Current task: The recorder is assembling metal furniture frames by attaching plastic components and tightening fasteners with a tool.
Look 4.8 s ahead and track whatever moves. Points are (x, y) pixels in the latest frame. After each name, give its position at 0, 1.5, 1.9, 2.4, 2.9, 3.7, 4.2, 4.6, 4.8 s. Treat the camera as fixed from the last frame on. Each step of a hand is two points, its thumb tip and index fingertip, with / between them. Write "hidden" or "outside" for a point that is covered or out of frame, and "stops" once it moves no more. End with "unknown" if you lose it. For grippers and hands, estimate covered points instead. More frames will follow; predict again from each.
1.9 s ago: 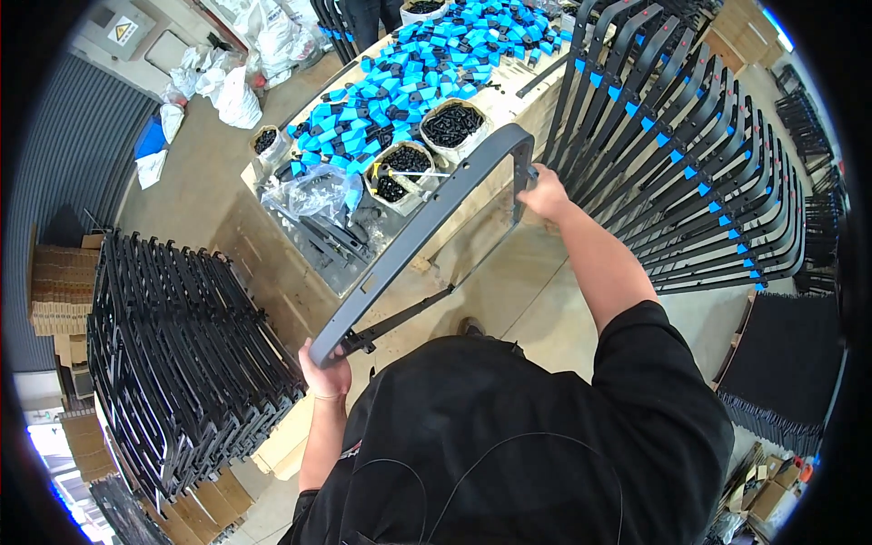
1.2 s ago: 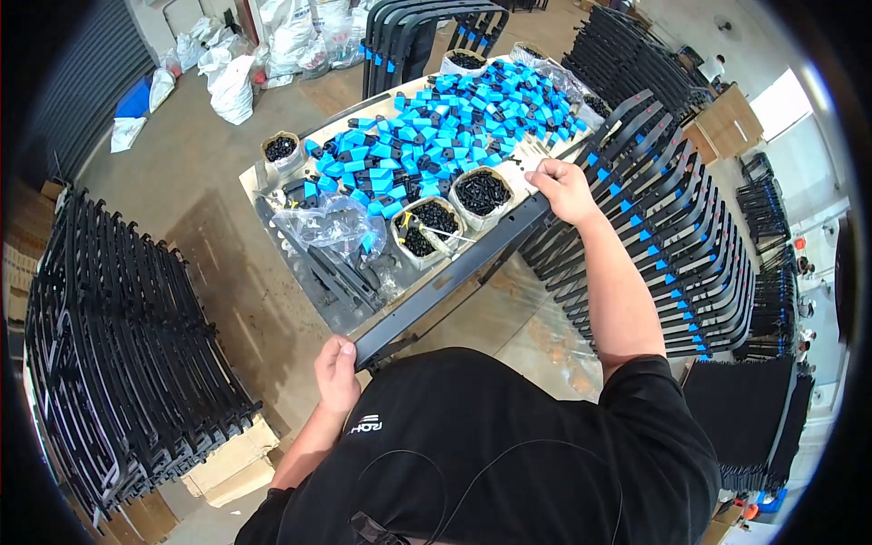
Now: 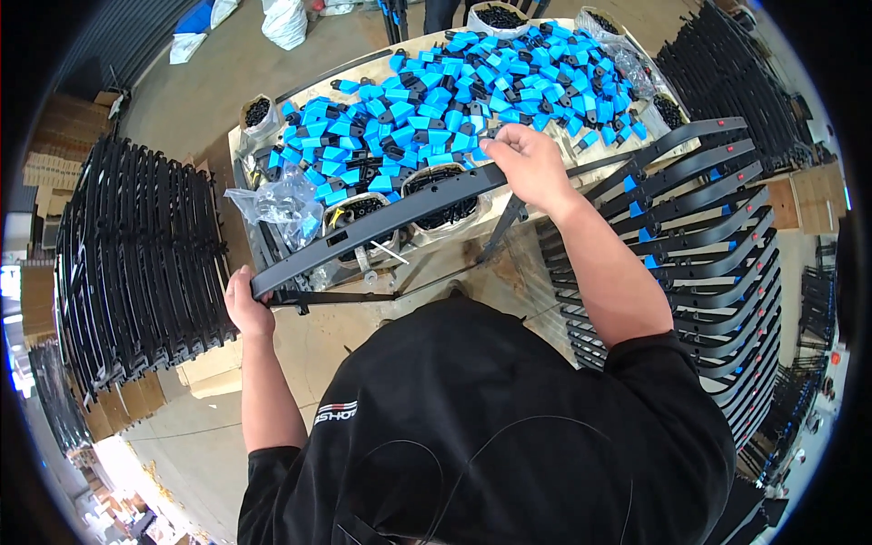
black metal U-shaped frame: (381, 221) (395, 204) (395, 206) (386, 208) stops
handful of black bolts: hidden hidden (456, 201) (469, 239) (536, 311) (505, 323) (468, 290) (515, 277) (549, 266)
left hand: (243, 269)/(254, 282) (289, 227)/(279, 237) (286, 228)/(277, 239) (379, 283)/(374, 278) (384, 224)/(380, 204) (387, 209)/(389, 208) (434, 253)/(436, 246) (431, 278)/(429, 267) (343, 233)/(344, 222)
right hand: (483, 148)/(497, 162) (448, 203)/(441, 197) (455, 181)/(453, 184) (456, 218)/(465, 228) (530, 285)/(537, 297) (499, 306)/(505, 313) (470, 257)/(468, 276) (508, 249)/(513, 270) (545, 236)/(545, 251)

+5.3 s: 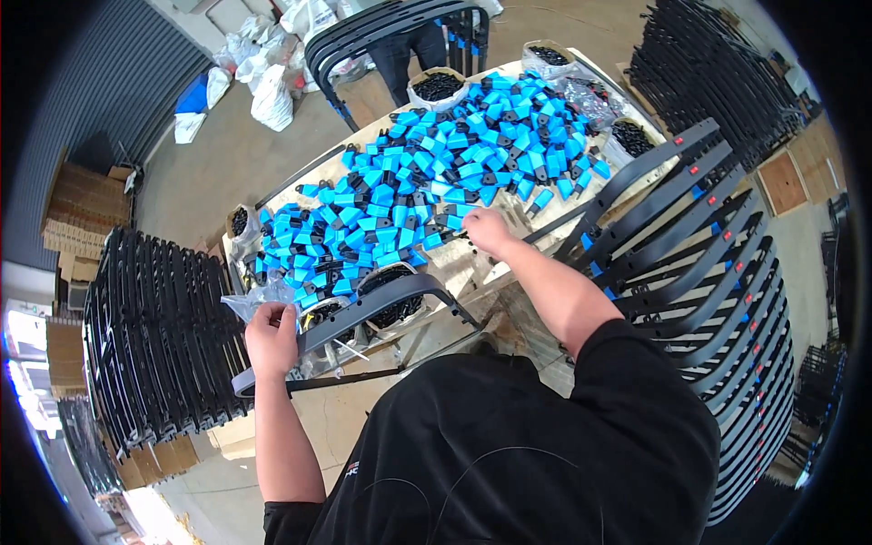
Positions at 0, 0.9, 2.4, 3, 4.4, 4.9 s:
blue and black plastic bracket: hidden hidden (413, 392) (421, 397) (415, 359) (410, 359)
blue and black plastic bracket: hidden hidden (386, 372) (323, 341) (341, 333) (341, 333)
handful of black bolts: hidden hidden hidden hidden (448, 353) (459, 366)
left hand: (289, 310)/(285, 314) (287, 313)/(284, 321) (404, 383)/(404, 367) (366, 374)/(354, 341) (438, 364)/(424, 358) (438, 357)/(423, 352)
right hand: (463, 225)/(460, 220) (453, 238)/(464, 221) (390, 372)/(401, 375) (399, 387)/(418, 391) (442, 324)/(431, 339) (436, 349)/(440, 365)

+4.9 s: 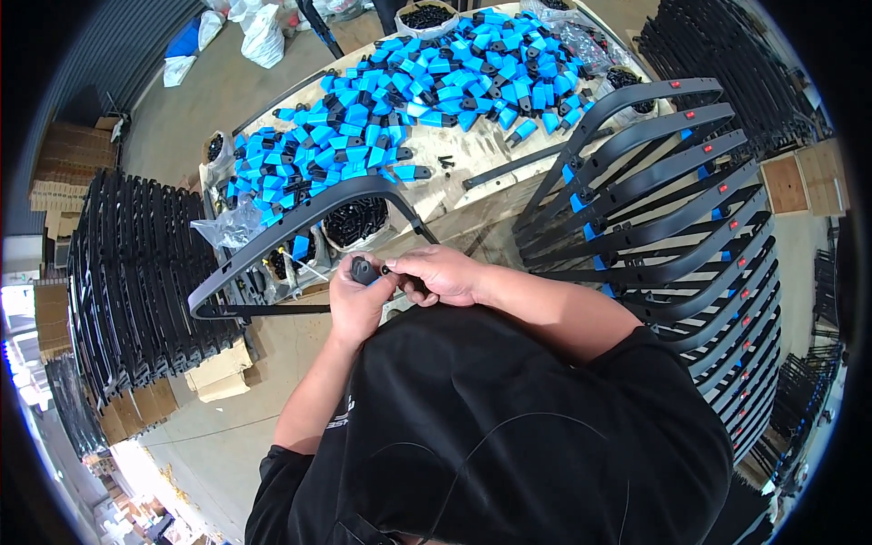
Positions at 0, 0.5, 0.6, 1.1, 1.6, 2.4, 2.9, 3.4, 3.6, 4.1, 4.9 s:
blue and black plastic bracket: (364, 272) (386, 264) (393, 264) (417, 268) (428, 249) (429, 248) (428, 247) (426, 242) (419, 234) stops
handful of black bolts: (416, 285) (435, 275) hidden hidden hidden hidden hidden hidden (447, 243) (435, 262) hidden
black bolt: (386, 270) (401, 260) hidden hidden hidden (429, 225) hidden hidden hidden hidden hidden
left hand: (394, 272)/(379, 266) (416, 268)/(407, 263) (422, 268)/(413, 263) (425, 262)/(426, 251) (432, 248)/(436, 239) (429, 249)/(435, 242) (427, 247)/(431, 243) (425, 249)/(427, 247) (415, 252)/(408, 245) (427, 264)/(425, 253) (403, 226)/(407, 242)
right hand: (392, 263)/(395, 281) (410, 253)/(417, 263) (411, 256)/(419, 267) (439, 233)/(441, 246) (432, 215)/(433, 226) (433, 219)/(435, 230) (427, 222)/(430, 235) (424, 214)/(427, 233) (440, 202)/(428, 238) (426, 218)/(410, 251) (424, 232)/(433, 228)

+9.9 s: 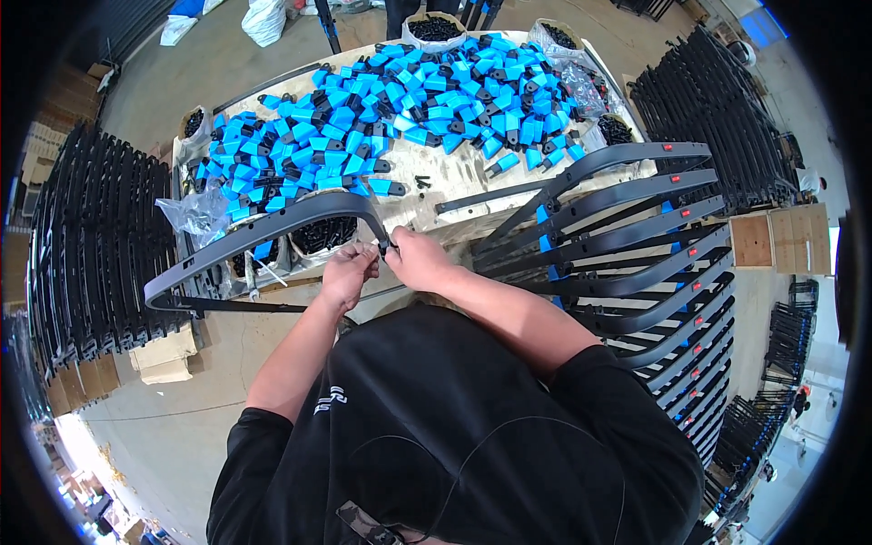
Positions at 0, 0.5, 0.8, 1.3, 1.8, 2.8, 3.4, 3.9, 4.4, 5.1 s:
blue and black plastic bracket: (263, 249) (263, 249) (263, 249) (263, 249) (263, 249) (263, 247) (212, 356) (178, 369) (211, 355) (212, 326)
black bolt: hidden hidden hidden hidden hidden hidden hidden (194, 362) (197, 328) (209, 311)
left hand: (374, 248)/(375, 255) (373, 256)/(372, 248) (373, 256)/(370, 249) (375, 246)/(377, 255) (377, 246)/(378, 253) (268, 250)/(256, 234) (235, 356)/(227, 341) (200, 371)/(195, 359) (198, 334)/(203, 333) (205, 313)/(209, 313)
right hand: (390, 253)/(401, 247) (390, 253)/(400, 247) (390, 254)/(400, 247) (390, 254)/(400, 247) (391, 253)/(401, 246) (419, 286)/(426, 291) (242, 305)/(233, 322) (205, 340)/(189, 347) (218, 337)/(228, 340) (219, 333)/(236, 313)

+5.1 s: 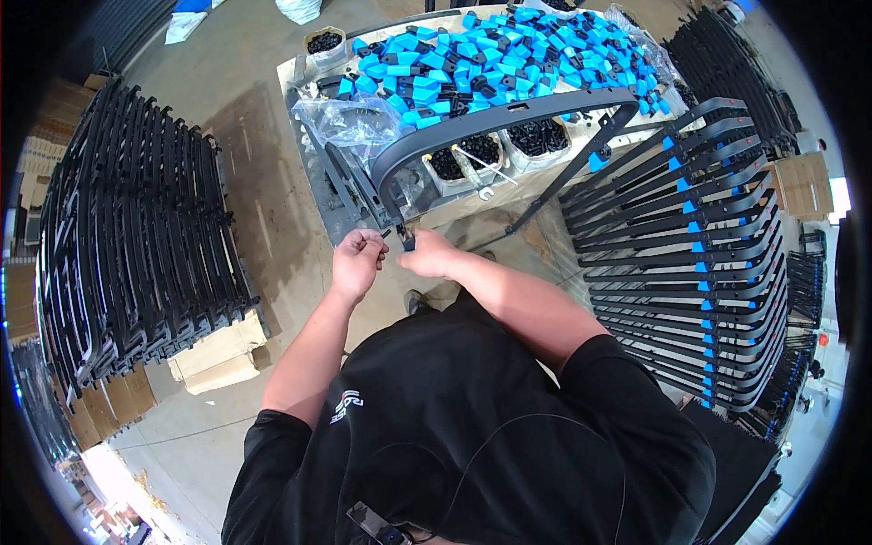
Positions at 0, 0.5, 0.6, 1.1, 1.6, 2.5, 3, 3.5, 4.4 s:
right hand: (398, 262)/(409, 241) (397, 257)/(401, 236) (398, 256)/(401, 239) (397, 254)/(400, 247) (398, 251)/(401, 251) (404, 251)/(403, 254) stops

